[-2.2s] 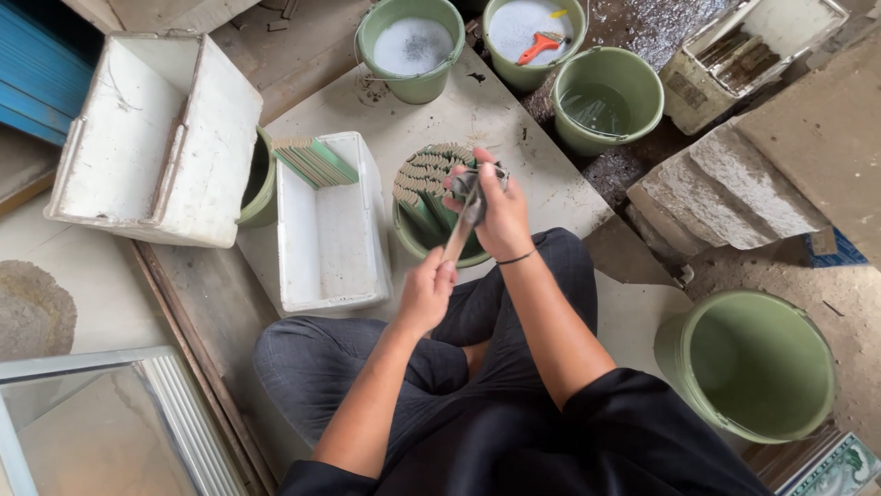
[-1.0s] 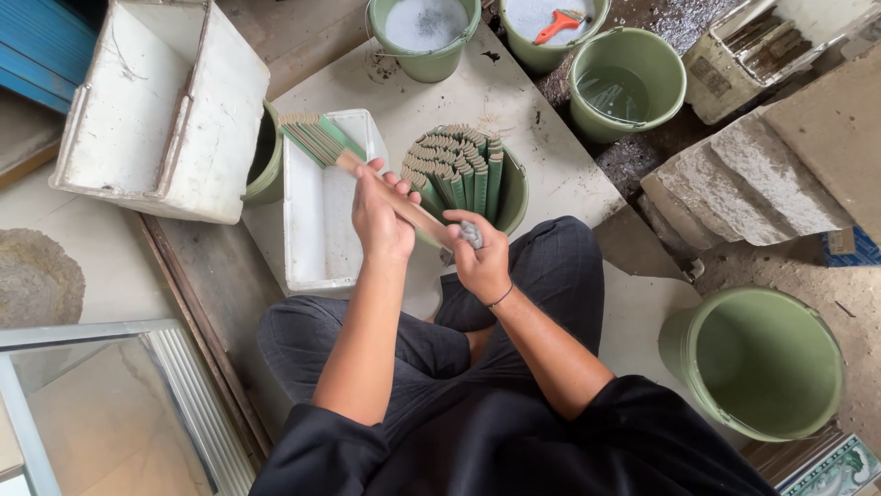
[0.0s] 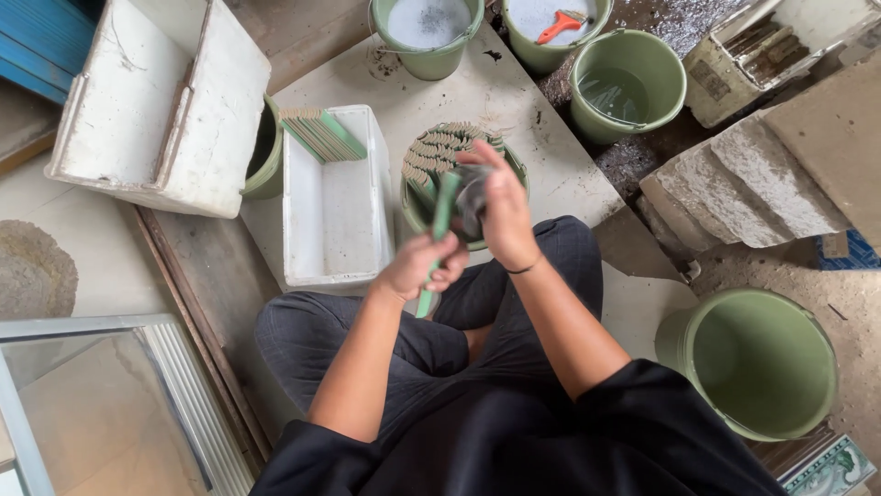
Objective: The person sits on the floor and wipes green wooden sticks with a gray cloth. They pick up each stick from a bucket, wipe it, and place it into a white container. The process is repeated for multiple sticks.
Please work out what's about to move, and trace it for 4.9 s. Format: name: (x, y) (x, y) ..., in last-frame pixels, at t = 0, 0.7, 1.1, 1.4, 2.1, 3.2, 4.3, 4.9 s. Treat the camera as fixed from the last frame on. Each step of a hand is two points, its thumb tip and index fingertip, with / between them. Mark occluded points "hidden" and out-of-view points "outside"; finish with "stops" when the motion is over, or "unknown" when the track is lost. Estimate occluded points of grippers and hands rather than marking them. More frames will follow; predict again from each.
gray cloth: (471, 197) (471, 206) (445, 219) (432, 237) hidden (482, 245) (480, 244) (492, 247)
green wooden stick: (436, 244) (460, 233) (410, 223) (391, 197) (382, 209) (341, 132) stops
left hand: (451, 239)/(467, 235) (454, 247)/(449, 236) (401, 214)/(422, 207) (387, 207)/(402, 191) (337, 188)/(338, 177) (323, 118)/(335, 122) (340, 128)/(338, 125) (430, 196)/(432, 170)
right hand: (497, 172)/(475, 142) (469, 176)/(460, 169) (465, 193)/(452, 179) (418, 248)/(424, 213) (412, 221)/(403, 194) (475, 234)/(470, 219) (473, 235)/(468, 220) (486, 238)/(482, 219)

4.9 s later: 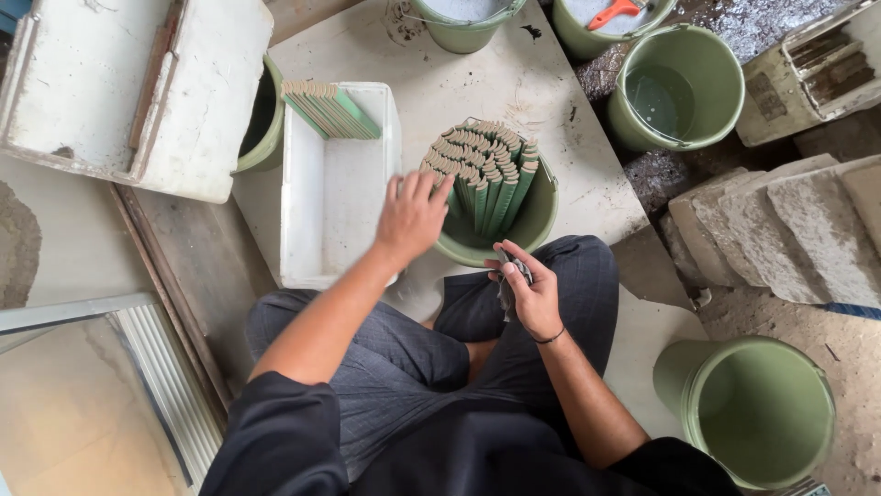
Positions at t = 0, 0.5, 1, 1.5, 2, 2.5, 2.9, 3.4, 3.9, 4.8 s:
gray cloth: (511, 276) (528, 270) (476, 231) (489, 231) (515, 193) (519, 195) (530, 210) (486, 243) (483, 283) (584, 222)
green wooden stick: hidden (460, 221) (485, 231) (486, 217) (480, 259) (480, 264) (483, 257) (494, 212) (434, 232) (511, 280)
left hand: (447, 204)/(453, 177) (464, 220)/(462, 212) (502, 305)/(509, 305) (473, 281)/(465, 293) (467, 313)/(454, 324) (458, 311)/(446, 332) (455, 310)/(445, 327) (476, 283)/(471, 292) (419, 193)/(450, 203) (503, 325)/(495, 274)
right hand: (505, 265)/(504, 242) (525, 254)/(533, 244) (482, 223)/(486, 204) (479, 218)/(474, 219) (500, 173)/(496, 170) (510, 182)/(504, 175) (560, 185)/(541, 174) (481, 224)/(494, 201) (462, 275)/(471, 235) (597, 201)/(589, 184)

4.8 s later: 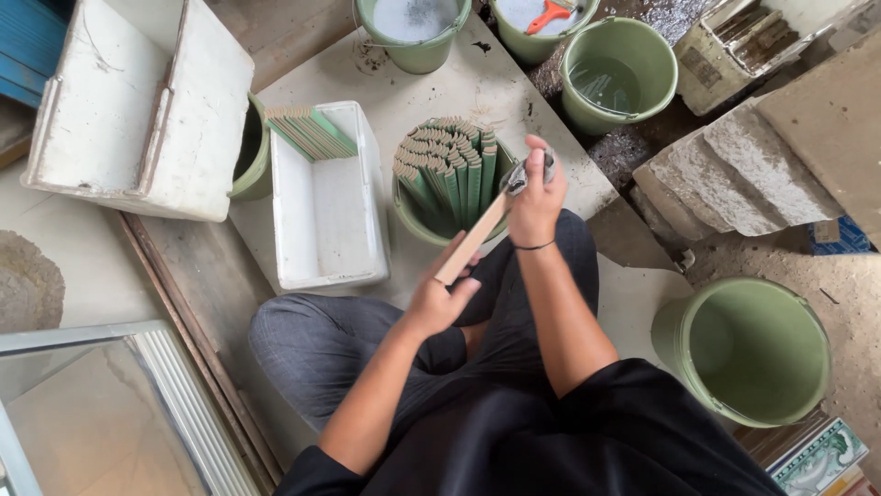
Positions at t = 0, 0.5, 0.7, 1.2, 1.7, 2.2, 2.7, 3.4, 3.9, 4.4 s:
gray cloth: (530, 172) (502, 179) (478, 192) (439, 253) (455, 243) (499, 230) (474, 231) stops
green wooden stick: (476, 236) (463, 205) (473, 218) (434, 250) (389, 209) (311, 115) (334, 123) (341, 130) (342, 130) (335, 127)
left hand: (478, 281)/(461, 233) (453, 236)/(475, 245) (465, 244)/(486, 258) (419, 196)/(440, 207) (359, 180)/(370, 168) (293, 108)/(298, 92) (324, 108)/(320, 107) (323, 129)/(327, 118) (323, 132)/(326, 123) (404, 167)/(416, 154)
right hand: (536, 151)/(528, 139) (534, 157)/(508, 141) (476, 173)/(470, 153) (424, 253)/(426, 244) (445, 251)/(441, 223) (486, 225)/(486, 217) (460, 229)/(460, 219) (459, 231)/(458, 222) (460, 229)/(459, 221) (463, 237)/(461, 223)

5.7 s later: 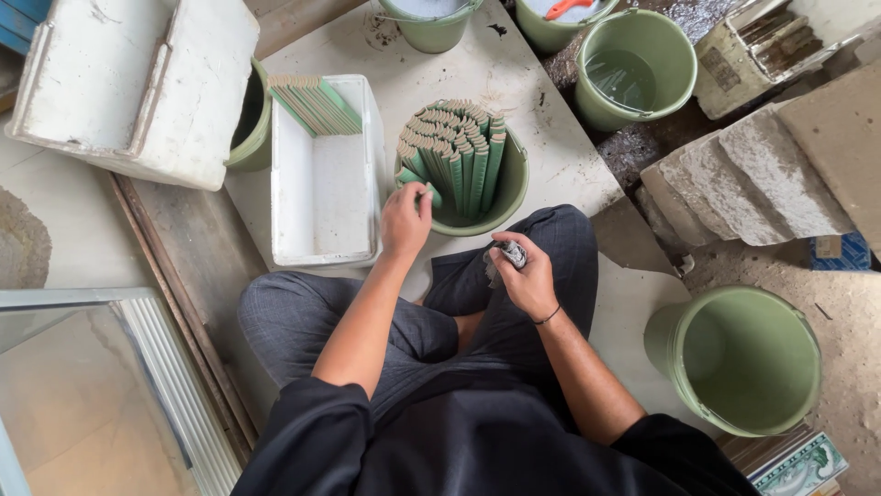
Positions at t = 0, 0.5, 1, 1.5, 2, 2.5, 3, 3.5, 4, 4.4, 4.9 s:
gray cloth: (505, 256) (503, 229) (456, 199) (471, 202) (480, 181) (491, 166) (532, 149) (509, 159) (469, 182) (451, 233) (535, 172)
green wooden stick: (420, 187) (422, 196) (470, 213) (446, 196) (465, 223) (460, 223) (454, 222) (453, 218) (468, 210) (409, 199) (463, 213)
left hand: (431, 193)/(424, 191) (425, 192)/(421, 188) (467, 255)/(470, 257) (440, 236)/(448, 247) (456, 266)/(449, 267) (441, 270)/(432, 272) (426, 269)/(421, 269) (420, 269)/(414, 261) (470, 239)/(459, 246) (371, 157)/(407, 166) (410, 225)/(413, 214)
right hand: (492, 252)/(492, 238) (495, 216)/(496, 199) (485, 184)/(447, 190) (495, 177)/(480, 167) (484, 161)/(495, 140) (487, 145)/(480, 138) (545, 129)/(535, 117) (494, 143)/(516, 148) (462, 168)/(458, 150) (429, 234)/(434, 182) (522, 156)/(519, 147)

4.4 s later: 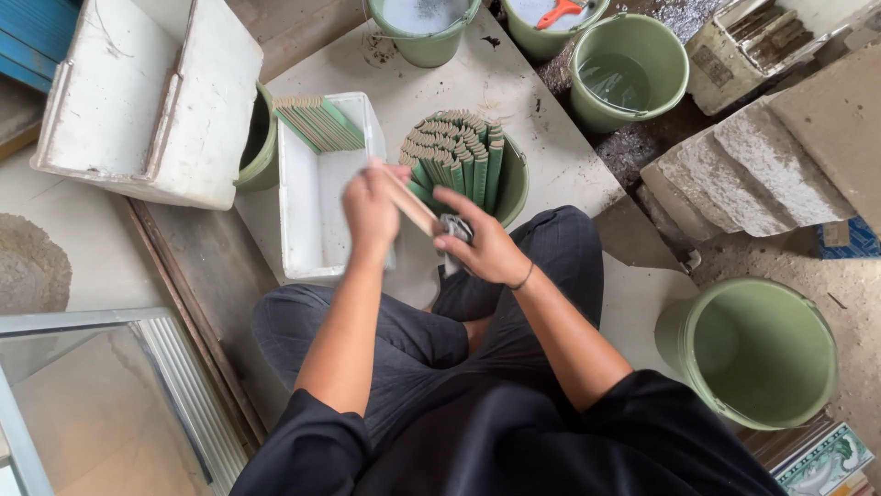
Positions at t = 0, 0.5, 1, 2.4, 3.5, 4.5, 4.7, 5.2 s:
gray cloth: (453, 234) (531, 171) (505, 182) (453, 219) (467, 248) (480, 271) (478, 266) (476, 264)
green wooden stick: (410, 204) (463, 214) (444, 211) (426, 222) (440, 236) (337, 119) (342, 124) (354, 126)
left hand: (371, 165)/(407, 172) (412, 228)/(415, 218) (443, 240)/(456, 257) (412, 229)/(413, 211) (504, 373)/(500, 327) (330, 106)/(325, 93) (344, 105)/(335, 90) (354, 114)/(337, 105)
right hand: (431, 236)/(434, 186) (518, 156)/(514, 148) (535, 156)/(522, 144) (435, 219)/(429, 194) (446, 255)/(434, 223) (462, 271)/(451, 246) (461, 266)/(449, 243) (460, 262)/(449, 242)

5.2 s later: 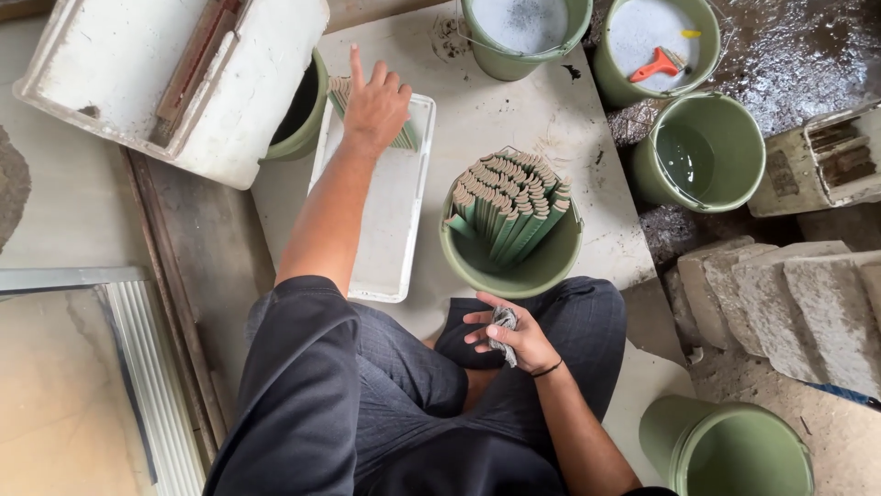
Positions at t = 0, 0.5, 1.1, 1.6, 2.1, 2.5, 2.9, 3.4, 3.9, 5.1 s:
gray cloth: (504, 332) (502, 332) (508, 333) (511, 286) (510, 289) (542, 245) (541, 270) (553, 260) (537, 275) (506, 321)
green wooden stick: (461, 226) (461, 226) (465, 240) (499, 291) (496, 276) (498, 312) (493, 323) (496, 319) (502, 289) (460, 265)
left hand: (409, 117)/(394, 101) (393, 108)/(393, 101) (459, 241)/(463, 227) (518, 338)/(527, 342) (488, 318)/(490, 332) (482, 365)/(475, 360) (464, 358)/(453, 354) (462, 362)/(452, 355) (497, 334)/(484, 318) (474, 307)/(489, 311)
right hand: (489, 329)/(478, 295) (488, 329)/(476, 295) (491, 329)/(487, 294) (513, 270)/(495, 263) (489, 289)/(520, 258) (529, 237)/(542, 218) (531, 262)/(541, 233) (555, 239)/(555, 238) (561, 264)/(536, 232) (528, 294)/(532, 298)

